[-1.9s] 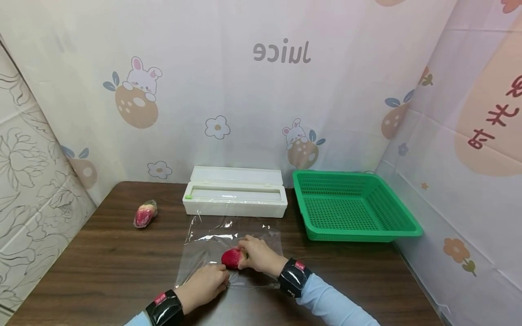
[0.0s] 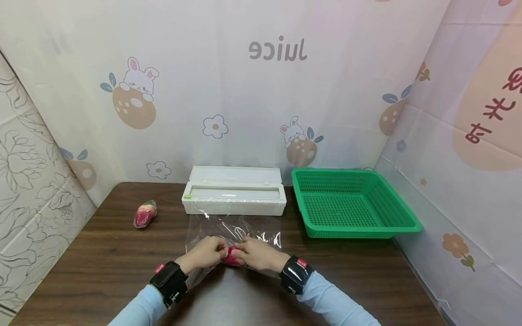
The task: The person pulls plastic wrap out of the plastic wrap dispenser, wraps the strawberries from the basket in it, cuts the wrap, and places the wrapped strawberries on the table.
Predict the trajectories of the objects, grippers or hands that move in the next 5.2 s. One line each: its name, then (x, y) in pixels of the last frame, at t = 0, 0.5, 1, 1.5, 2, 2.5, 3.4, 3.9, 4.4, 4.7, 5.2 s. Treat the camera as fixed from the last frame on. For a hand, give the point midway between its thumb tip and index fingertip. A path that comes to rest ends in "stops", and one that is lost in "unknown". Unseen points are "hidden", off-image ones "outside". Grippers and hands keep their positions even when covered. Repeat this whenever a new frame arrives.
red strawberry: (233, 256) (233, 257) (232, 257) (233, 258) (234, 257) (237, 255) (238, 252) (239, 251) (236, 250) stops
left hand: (232, 255) (231, 255) (225, 267) (210, 255) (226, 267) (236, 272) (241, 255) (243, 253) (243, 252) (242, 251) (242, 246)
right hand: (240, 254) (242, 255) (243, 254) (244, 254) (244, 252) (244, 252) (247, 245) (248, 240) (247, 253) (248, 253) (248, 248)

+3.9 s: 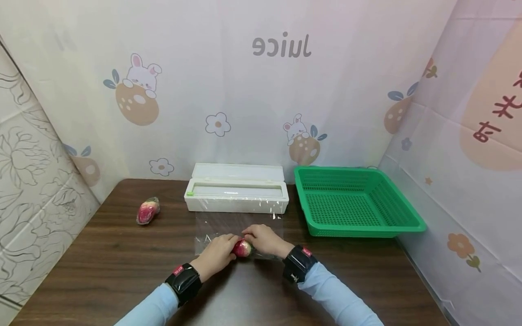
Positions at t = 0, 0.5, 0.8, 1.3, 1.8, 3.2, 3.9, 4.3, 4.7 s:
red strawberry: (241, 248) (239, 248) (239, 247) (239, 244) (239, 243) (237, 238) stops
left hand: (245, 250) (245, 250) (245, 249) (244, 244) (243, 242) (241, 234) (246, 238) stops
right hand: (250, 237) (249, 251) (250, 251) (250, 245) (251, 241) (249, 235) (250, 233) (249, 233) (249, 237)

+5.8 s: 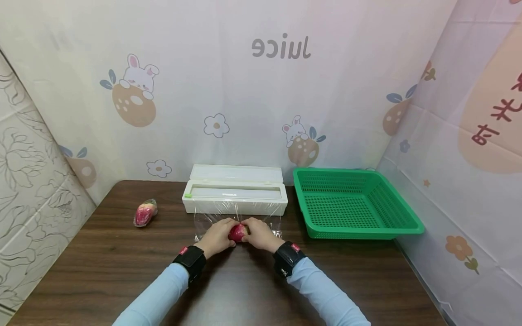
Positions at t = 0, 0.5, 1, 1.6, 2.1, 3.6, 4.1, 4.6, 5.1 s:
red strawberry: (238, 234) (239, 230) (238, 227) (238, 226) (239, 223) (236, 220) (235, 221) (235, 221) (231, 218)
clear plastic wrap sheet: (237, 225) (238, 223) (237, 221) (237, 220) (238, 220) (236, 219) (224, 224) (223, 223) (220, 220)
left hand: (244, 235) (244, 232) (242, 230) (242, 227) (241, 224) (237, 220) (221, 206) (199, 195) (199, 199)
right hand: (248, 232) (249, 233) (249, 231) (249, 227) (250, 225) (248, 219) (248, 216) (245, 218) (238, 215)

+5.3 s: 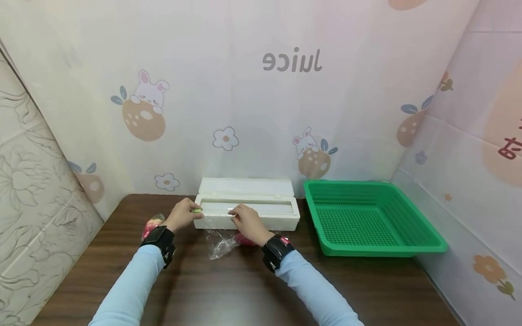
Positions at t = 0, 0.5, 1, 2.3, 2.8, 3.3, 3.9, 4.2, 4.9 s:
right hand: (236, 219) (204, 212) (201, 215) (207, 215) (209, 214) (219, 214) stops

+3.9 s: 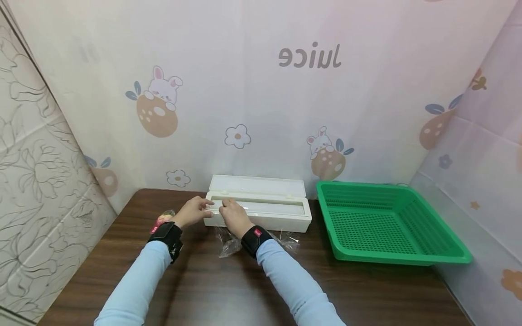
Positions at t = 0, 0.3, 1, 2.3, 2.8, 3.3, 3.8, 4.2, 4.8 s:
right hand: (231, 213) (230, 213) (233, 213) (251, 214) (256, 215) (260, 216) (262, 215) (261, 213) (268, 213)

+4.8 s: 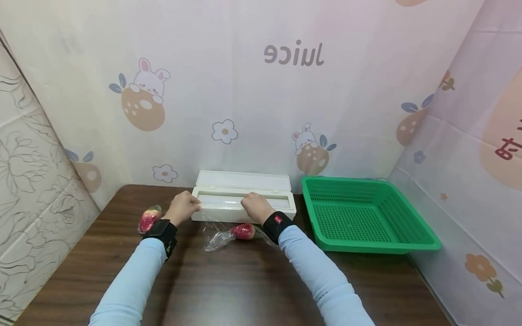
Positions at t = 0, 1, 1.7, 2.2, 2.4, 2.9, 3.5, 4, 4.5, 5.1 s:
right hand: (255, 207) (278, 208) (286, 206) (286, 202) (286, 201) (291, 201) (291, 203) (292, 202) (286, 209) (253, 235)

